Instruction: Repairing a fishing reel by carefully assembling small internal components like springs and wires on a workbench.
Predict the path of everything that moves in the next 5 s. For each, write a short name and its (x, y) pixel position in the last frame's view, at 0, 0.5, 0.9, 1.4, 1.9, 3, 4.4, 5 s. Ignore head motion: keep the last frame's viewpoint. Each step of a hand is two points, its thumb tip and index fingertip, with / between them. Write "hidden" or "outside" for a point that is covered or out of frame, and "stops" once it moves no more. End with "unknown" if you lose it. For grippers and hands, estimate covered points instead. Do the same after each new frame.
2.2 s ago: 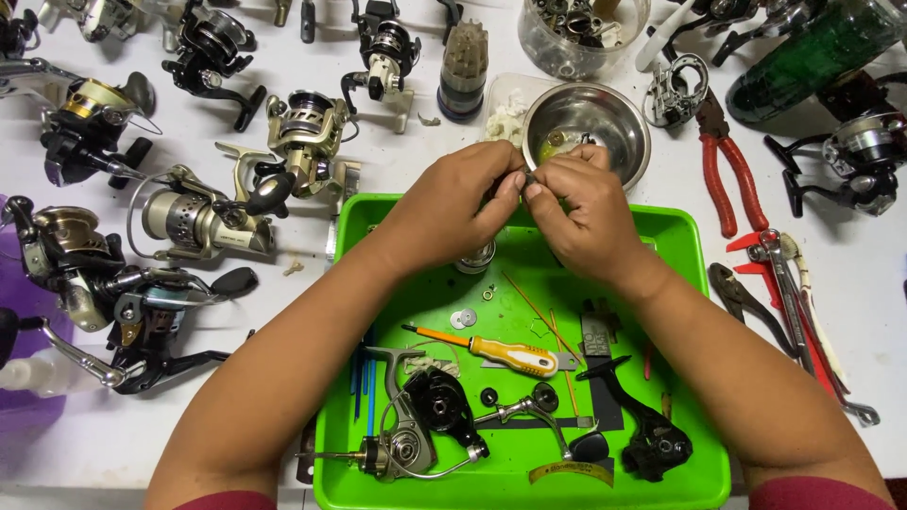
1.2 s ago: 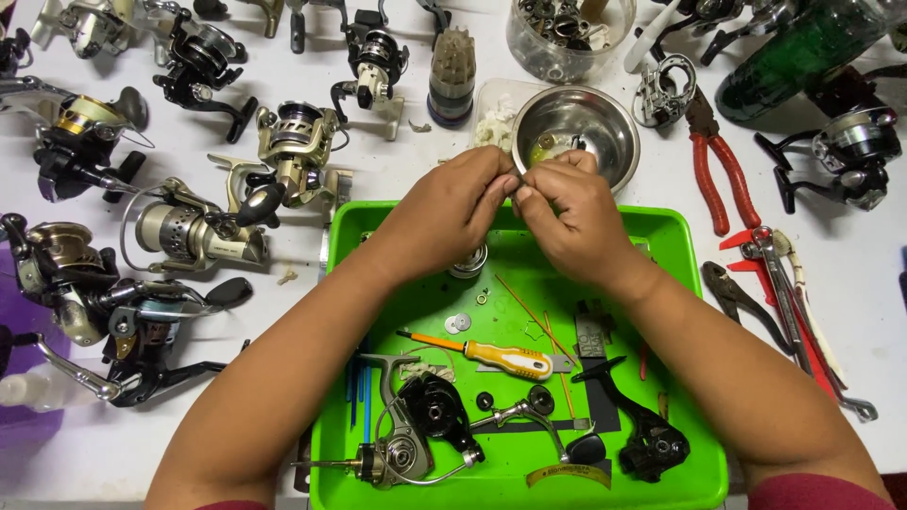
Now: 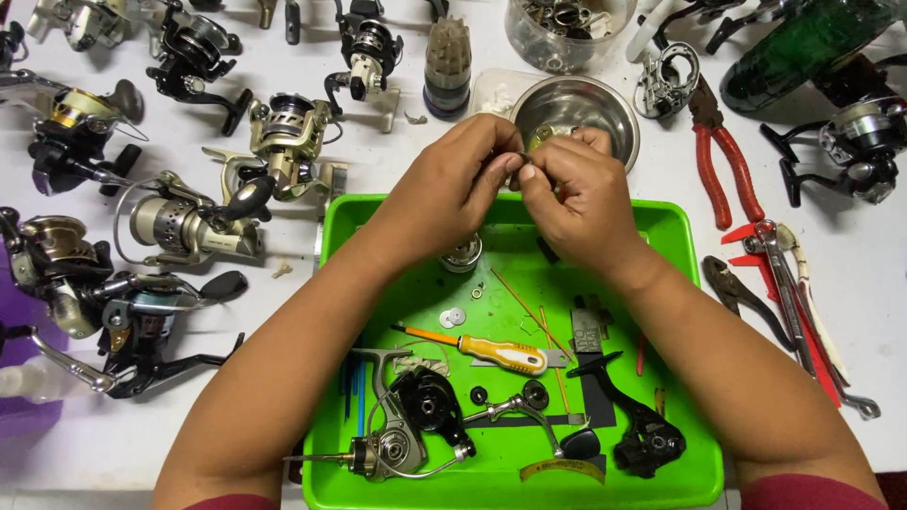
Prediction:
small dark metal reel part: (522, 160) (518, 161) (511, 161) (492, 133) (491, 133) (486, 131) (497, 131) (495, 124)
left hand: (515, 155)/(518, 159) (510, 153)/(512, 159) (505, 146)/(509, 153) (482, 123)/(490, 137) (481, 121)/(490, 135) (477, 121)/(485, 131) (485, 126)/(493, 140) (484, 120)/(494, 105)

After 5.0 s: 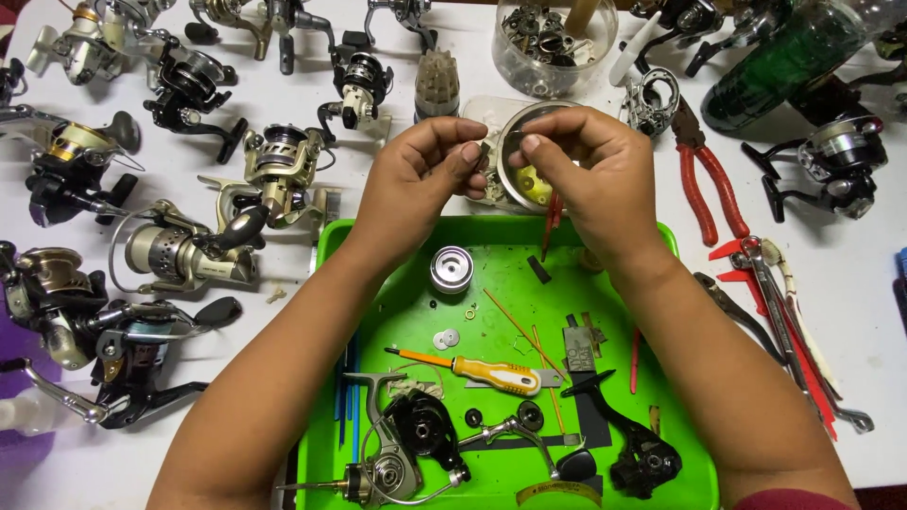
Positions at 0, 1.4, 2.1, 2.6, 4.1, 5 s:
small dark metal reel part: (482, 152) (495, 161) (494, 168) (498, 172) (499, 186) (510, 170)
left hand: (471, 149)/(481, 133) (482, 163)/(491, 171) (483, 164)/(490, 173) (488, 170)/(496, 173) (491, 182)/(497, 176) (499, 169)/(507, 166)
right hand: (522, 142)/(519, 132) (504, 160)/(506, 164) (499, 173)/(502, 192) (502, 177)/(507, 198) (501, 184)/(514, 205) (512, 169)/(522, 196)

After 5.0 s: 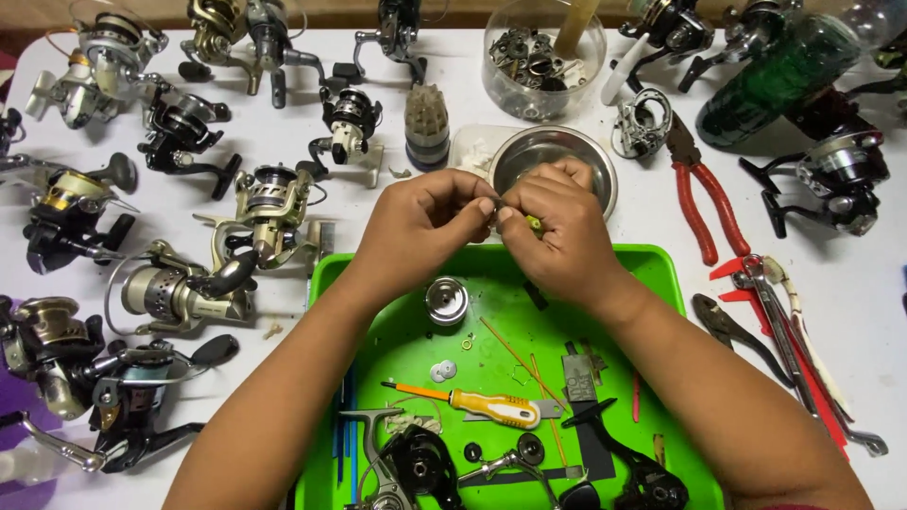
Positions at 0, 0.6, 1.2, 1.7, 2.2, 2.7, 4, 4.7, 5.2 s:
small dark metal reel part: (497, 205) (491, 210) (493, 207) (493, 205) (492, 202) (492, 201) (491, 201) (468, 180) (469, 180)
left hand: (487, 204)/(495, 200) (484, 210)/(491, 206) (482, 207)/(489, 205) (485, 201)/(493, 202) (483, 199)/(488, 199) (485, 199)/(489, 201) (485, 203)/(491, 203) (460, 176)/(457, 183) (461, 179)/(460, 186)
right hand: (499, 206)/(511, 231) (495, 209)/(506, 235) (496, 210)/(506, 233) (496, 205)/(505, 228) (496, 205)/(504, 227) (497, 205)/(504, 226) (497, 205)/(505, 226) (618, 162)/(629, 123) (615, 163)/(611, 121)

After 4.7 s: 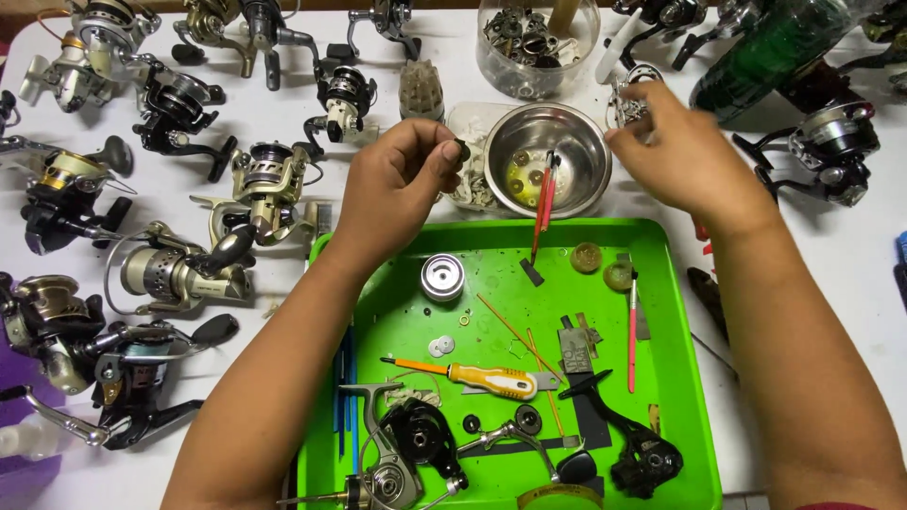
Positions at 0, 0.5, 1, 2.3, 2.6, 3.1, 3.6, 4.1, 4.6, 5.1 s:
small dark metal reel part: (462, 152) (462, 151) (460, 149) (469, 156) (469, 162) stops
left hand: (453, 147)/(451, 156) (455, 150)/(453, 158) (452, 149)/(453, 151) (455, 152)/(460, 156) (454, 155)/(465, 152) stops
right hand: (611, 134)/(622, 96) (609, 138)/(605, 96) (539, 101)/(527, 101) (484, 167)/(474, 166) (478, 160)/(472, 171) (480, 168)/(479, 182) stops

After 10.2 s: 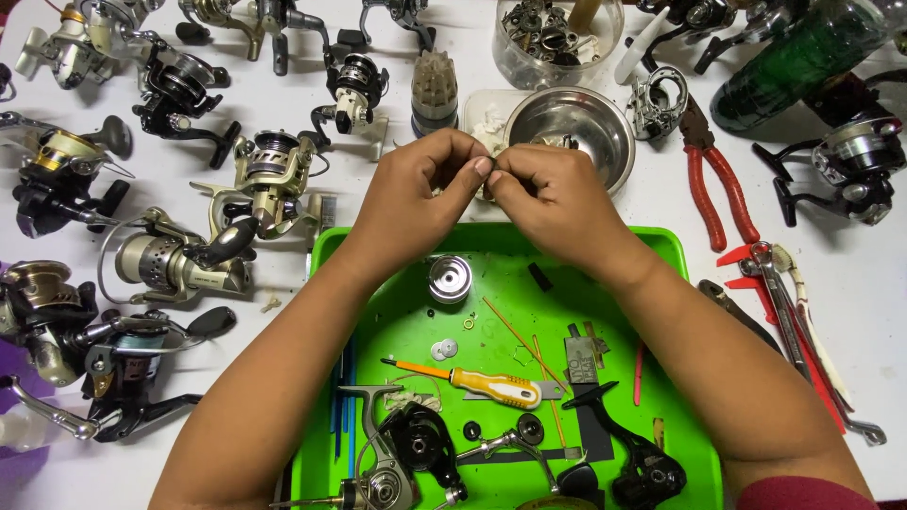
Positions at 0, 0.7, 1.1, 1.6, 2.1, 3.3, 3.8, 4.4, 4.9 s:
right hand: (494, 169)/(499, 198) (493, 166)/(508, 201) (488, 168)/(501, 204) (485, 168)/(501, 204) (494, 163)/(493, 176) (490, 165)/(486, 179) (489, 167)/(487, 181) (489, 170)/(489, 189) (491, 169)/(492, 189)

